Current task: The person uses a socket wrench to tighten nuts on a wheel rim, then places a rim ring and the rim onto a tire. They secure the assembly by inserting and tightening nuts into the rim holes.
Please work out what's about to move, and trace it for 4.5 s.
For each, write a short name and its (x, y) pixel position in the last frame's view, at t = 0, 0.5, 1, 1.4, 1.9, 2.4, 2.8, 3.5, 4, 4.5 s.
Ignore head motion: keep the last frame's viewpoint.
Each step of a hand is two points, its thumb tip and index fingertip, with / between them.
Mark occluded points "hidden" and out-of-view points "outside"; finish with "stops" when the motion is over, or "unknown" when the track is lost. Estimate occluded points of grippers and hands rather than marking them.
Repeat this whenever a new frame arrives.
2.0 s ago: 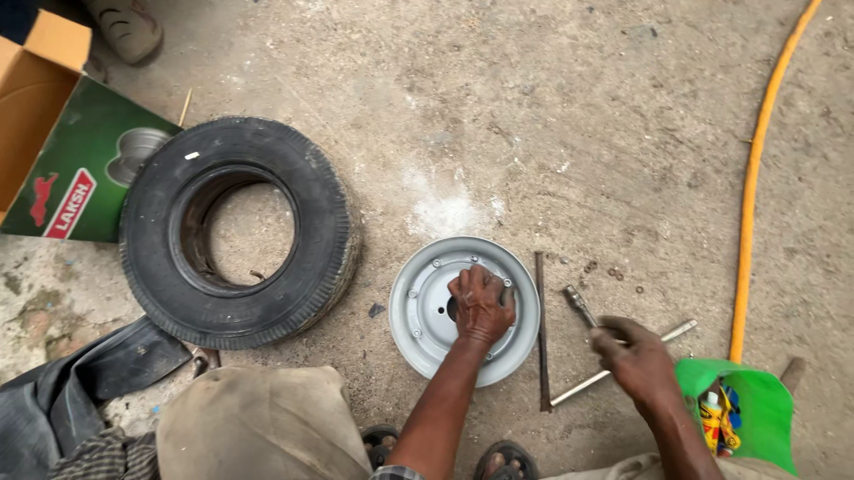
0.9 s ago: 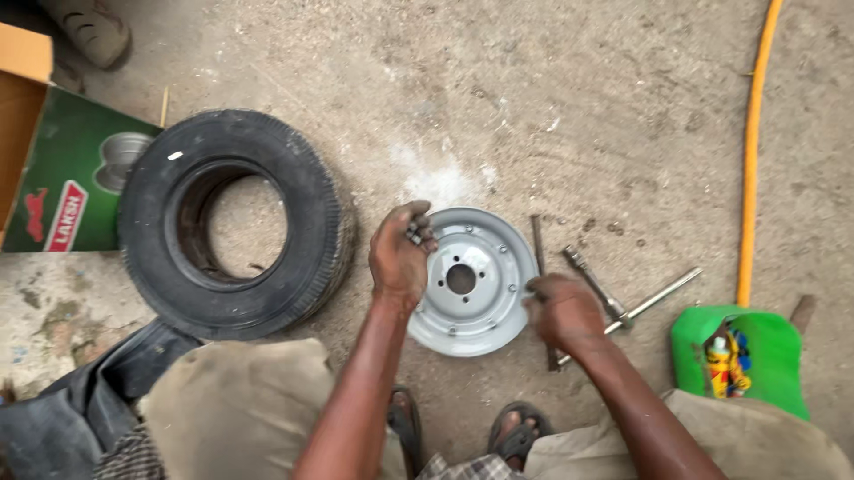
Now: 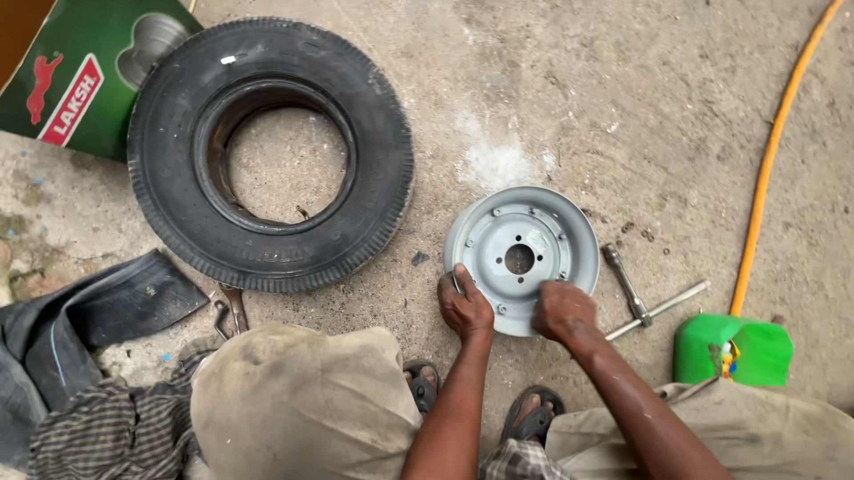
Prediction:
left hand: (456, 252)/(454, 264) (457, 252)/(456, 261) (457, 254)/(456, 263) (454, 254)/(457, 267) (433, 236)/(456, 253) (436, 234)/(454, 248) (431, 241)/(447, 246) (427, 247)/(450, 246) stops
right hand: (540, 306)/(546, 311) (541, 299)/(535, 305) (539, 305)/(548, 304) (549, 306)/(541, 300) (496, 300)/(511, 308) (501, 305)/(506, 304) (499, 292)/(497, 285) (470, 293)/(466, 274) (469, 294)/(466, 281) (463, 297)/(463, 278)

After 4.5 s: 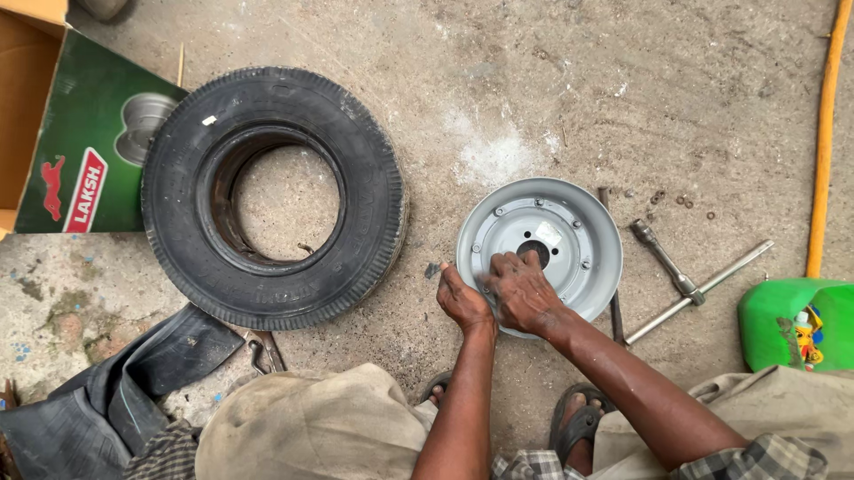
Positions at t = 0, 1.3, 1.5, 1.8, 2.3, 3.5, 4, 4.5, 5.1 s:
left hand: (437, 256)/(466, 253) (439, 257)/(464, 252) (440, 256)/(465, 252) (439, 255)/(463, 252) (441, 256)/(462, 254) (441, 255)/(466, 253) (443, 258)/(467, 255) (443, 254)/(459, 253) (531, 205)/(528, 194)
right hand: (487, 301)/(485, 280) (482, 255)/(487, 248) (499, 226)/(509, 217) (500, 217)/(503, 213) (495, 219)/(506, 209) (500, 224)/(509, 212) (562, 210)/(560, 198) (545, 203)/(550, 203) (579, 184)/(566, 189)

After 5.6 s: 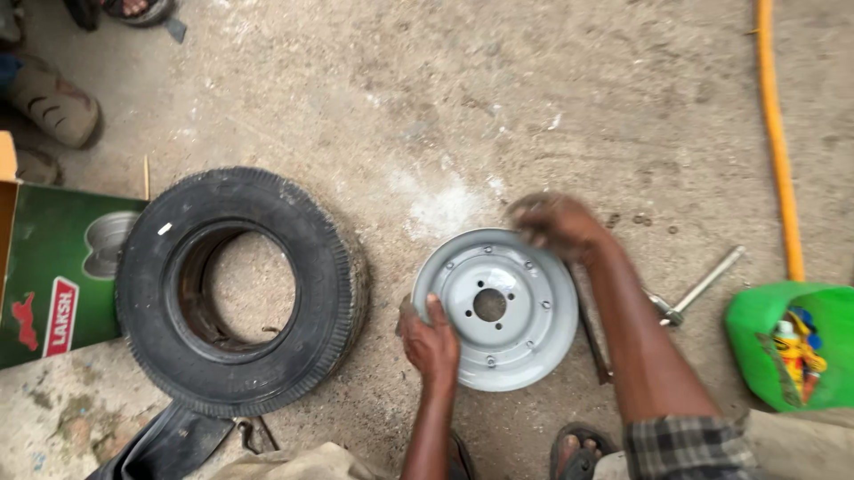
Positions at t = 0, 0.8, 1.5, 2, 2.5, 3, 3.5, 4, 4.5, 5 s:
grey wheel rim half with hub holes: (491, 307) (496, 300) (485, 294) (482, 285) (486, 285) (485, 286) (483, 285) (480, 288) (476, 291) (474, 291)
grey rim ring: (495, 309) (501, 303) (490, 295) (485, 284) (488, 284) (486, 285) (485, 285) (481, 287) (478, 290) (476, 292)
T-handle socket wrench: (666, 311) (666, 306) (689, 287) (599, 290) (594, 278) (595, 272) (587, 273) (568, 265) (439, 263) (445, 267)
bunch of small steel nuts: (521, 220) (540, 167) stops
left hand: (424, 289)/(402, 293) (428, 276)/(422, 283) (419, 262)/(407, 273) (421, 288)/(428, 294) (427, 284)/(442, 289) (428, 285)/(441, 289) (430, 283)/(440, 287) (427, 285)/(440, 289) (424, 283)/(430, 287) (429, 290)/(426, 279)
right hand: (522, 208)/(513, 207) (647, 303)/(695, 292) (693, 272)/(685, 258) (596, 292)/(592, 278) (593, 277)/(595, 265) (588, 269)/(590, 256) (618, 281)/(578, 262) (614, 283)/(596, 291) (507, 305)/(516, 265) (434, 294)/(430, 270)

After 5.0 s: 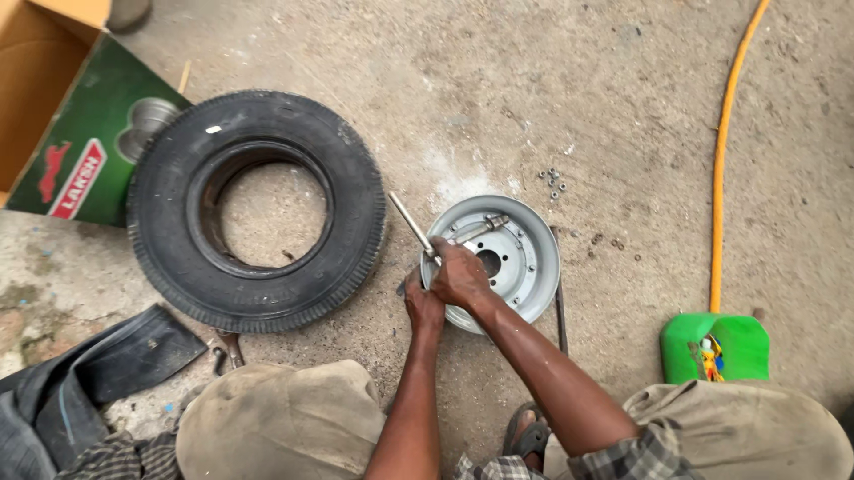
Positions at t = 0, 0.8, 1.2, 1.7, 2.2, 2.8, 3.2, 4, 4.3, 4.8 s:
T-handle socket wrench: (450, 247) (527, 310) (516, 313) (522, 309) (515, 318) (523, 313) (516, 311) (512, 315) (519, 311) (518, 323)
left hand: (435, 262)/(429, 254) (433, 245)/(435, 245) (364, 210)/(394, 226) (420, 175)/(410, 172) (475, 237)/(461, 225) (485, 231)/(461, 212) (478, 214)/(454, 200) (489, 354)/(472, 341) (505, 279)/(488, 245) (461, 211)/(438, 192)
right hand: (436, 267)/(434, 247) (520, 317)/(524, 310) (523, 321)/(499, 305) (517, 315)/(538, 256) (509, 307)/(495, 315) (505, 311)/(537, 287) (529, 321)/(515, 325) (487, 330)/(512, 322) (533, 314)/(500, 313) (508, 329)/(498, 328)

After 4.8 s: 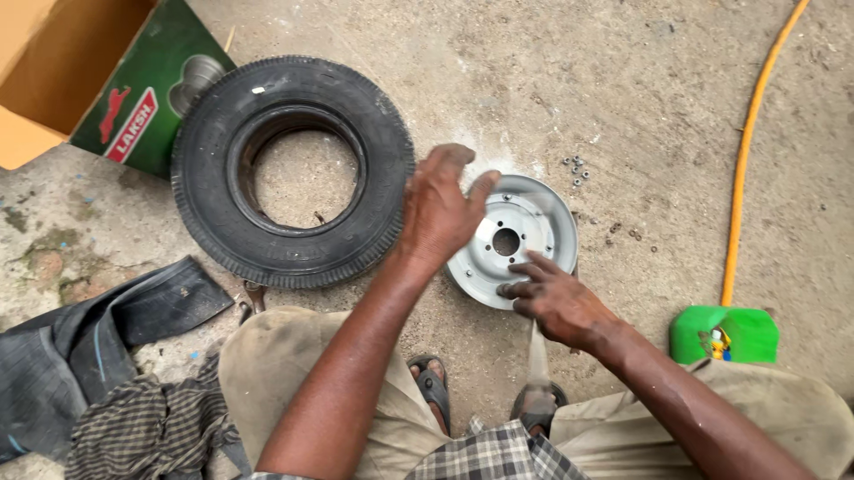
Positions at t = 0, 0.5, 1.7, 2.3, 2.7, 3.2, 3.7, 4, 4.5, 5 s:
grey rim ring: (510, 243) (510, 243) (510, 243) (510, 243) (510, 243) (509, 250) (512, 240) (538, 222) (607, 243) (665, 199)
T-handle socket wrench: (536, 300) (662, 226) (644, 295) stops
left hand: (494, 182)/(472, 164) (481, 230)/(475, 214) (476, 293)/(475, 293) (502, 266)/(507, 263) (446, 230)/(421, 222) (435, 246)/(432, 255) (432, 222)/(424, 246) (447, 194)/(444, 202) (483, 239)/(468, 230) (499, 282)/(488, 259)
right hand: (525, 307)/(515, 306) (668, 231)/(664, 223) (564, 239)/(559, 230) (537, 239)/(531, 233) (582, 202)/(579, 188) (558, 227)/(562, 230) (562, 236)/(561, 253) (589, 224)/(582, 231) (668, 258)/(678, 245) (712, 239)/(725, 237)

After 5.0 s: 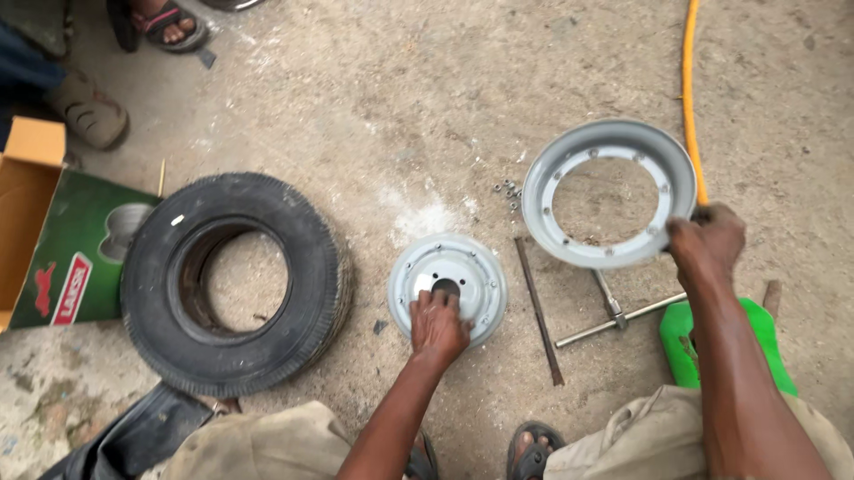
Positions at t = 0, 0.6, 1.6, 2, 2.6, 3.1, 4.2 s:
grey wheel rim half with hub holes: (447, 291) (443, 287) (436, 276) (444, 290) stops
grey rim ring: (608, 195) (518, 150) (611, 146) (595, 193) (562, 287) (553, 366) (475, 217)
black tire: (236, 284) (236, 284) (236, 284) (236, 284) (270, 295) (299, 302) (363, 294)
left hand: (469, 320)/(455, 298) (477, 306)/(442, 277) (474, 296)/(439, 268) (364, 269)/(336, 266) (385, 315)/(308, 282) (411, 298)/(340, 282) (348, 246)/(361, 253)
right hand: (674, 221)/(690, 214) (539, 187)/(544, 183) (629, 181)/(656, 154) unknown

